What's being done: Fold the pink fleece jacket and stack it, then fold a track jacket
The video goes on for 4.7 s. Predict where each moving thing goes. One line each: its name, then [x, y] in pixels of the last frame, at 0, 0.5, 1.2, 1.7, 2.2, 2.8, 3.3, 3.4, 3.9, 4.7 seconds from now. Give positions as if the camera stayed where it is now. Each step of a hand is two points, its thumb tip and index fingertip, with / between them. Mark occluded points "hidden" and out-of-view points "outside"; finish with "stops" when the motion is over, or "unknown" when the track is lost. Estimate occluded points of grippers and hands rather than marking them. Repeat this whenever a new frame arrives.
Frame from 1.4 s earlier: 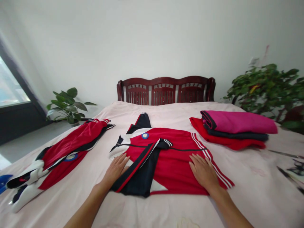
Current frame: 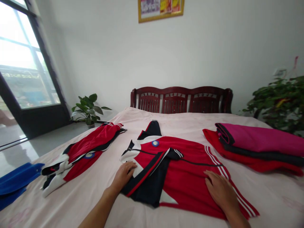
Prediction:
red, navy and white track jacket: [171, 169] [171, 169] [171, 169] [171, 169] [171, 168] [171, 162] [168, 162] [168, 161] [170, 163] [173, 164]
left hand: [132, 169]/[137, 167] [132, 169]/[137, 167] [132, 170]/[136, 168] [137, 165]/[138, 176] [147, 163]/[151, 162] [139, 171]/[140, 162] [132, 159]/[134, 161] [132, 158]/[133, 158] [151, 175]/[158, 156] [152, 131]/[157, 131]
right hand: [208, 178]/[204, 172] [208, 177]/[204, 172] [207, 178]/[203, 172] [207, 175]/[204, 171] [206, 208]/[204, 211] [185, 150]/[184, 152] [177, 136]/[178, 135] [189, 131]/[190, 128] [225, 152]/[213, 148] [227, 195]/[221, 193]

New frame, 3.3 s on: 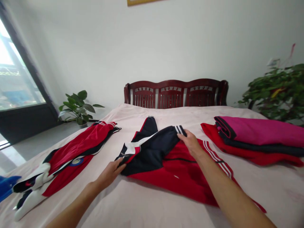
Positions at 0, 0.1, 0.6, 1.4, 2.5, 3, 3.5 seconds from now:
red, navy and white track jacket: [167, 162] [168, 161] [170, 165] [173, 166] [168, 162] [168, 163] [170, 164]
left hand: [127, 164]/[129, 164] [126, 161]/[128, 161] [150, 180]/[156, 158] [148, 131]/[154, 130] [133, 167]/[138, 162] [126, 174]/[133, 159] [122, 173]/[129, 167]
right hand: [176, 134]/[176, 132] [190, 128]/[190, 124] [233, 151]/[219, 147] [235, 197]/[227, 195] [208, 170]/[202, 163] [233, 173]/[235, 171] unknown

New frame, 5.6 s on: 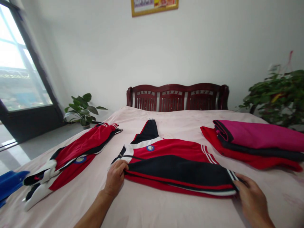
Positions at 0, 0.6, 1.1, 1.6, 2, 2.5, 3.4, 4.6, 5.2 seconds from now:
red, navy and white track jacket: [167, 165] [168, 165] [168, 165] [167, 174] [164, 173] [164, 173] [167, 170] [166, 172] [167, 175]
left hand: [122, 171]/[128, 171] [125, 166]/[123, 163] [123, 166]/[119, 155] [117, 170]/[113, 158] [152, 157]/[152, 153] [144, 152]/[142, 149] [157, 139]/[158, 140] [141, 135]/[138, 137] [140, 148]/[139, 152]

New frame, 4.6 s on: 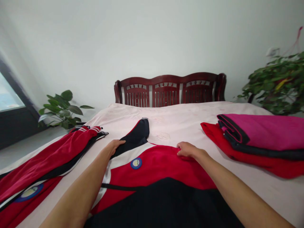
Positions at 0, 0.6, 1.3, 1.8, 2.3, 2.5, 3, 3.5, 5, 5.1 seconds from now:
red, navy and white track jacket: [162, 190] [163, 201] [160, 198] [162, 198] [161, 199] [160, 198] [162, 202] [163, 204] [167, 207] [167, 207]
left hand: [128, 140]/[125, 143] [122, 164]/[124, 168] [141, 159]/[137, 153] [150, 159]/[156, 153] [127, 163]/[130, 157] [122, 164]/[124, 164] [118, 165]/[119, 166] [152, 203]/[155, 193] [144, 177]/[141, 163] [140, 176]/[137, 162]
right hand: [181, 152]/[178, 151] [202, 173]/[191, 171] [187, 180]/[178, 169] [184, 175]/[177, 169] [165, 149]/[166, 151] [159, 151]/[160, 151] [195, 182]/[192, 178] [188, 162]/[189, 162] [199, 171]/[197, 158] [200, 172]/[199, 159]

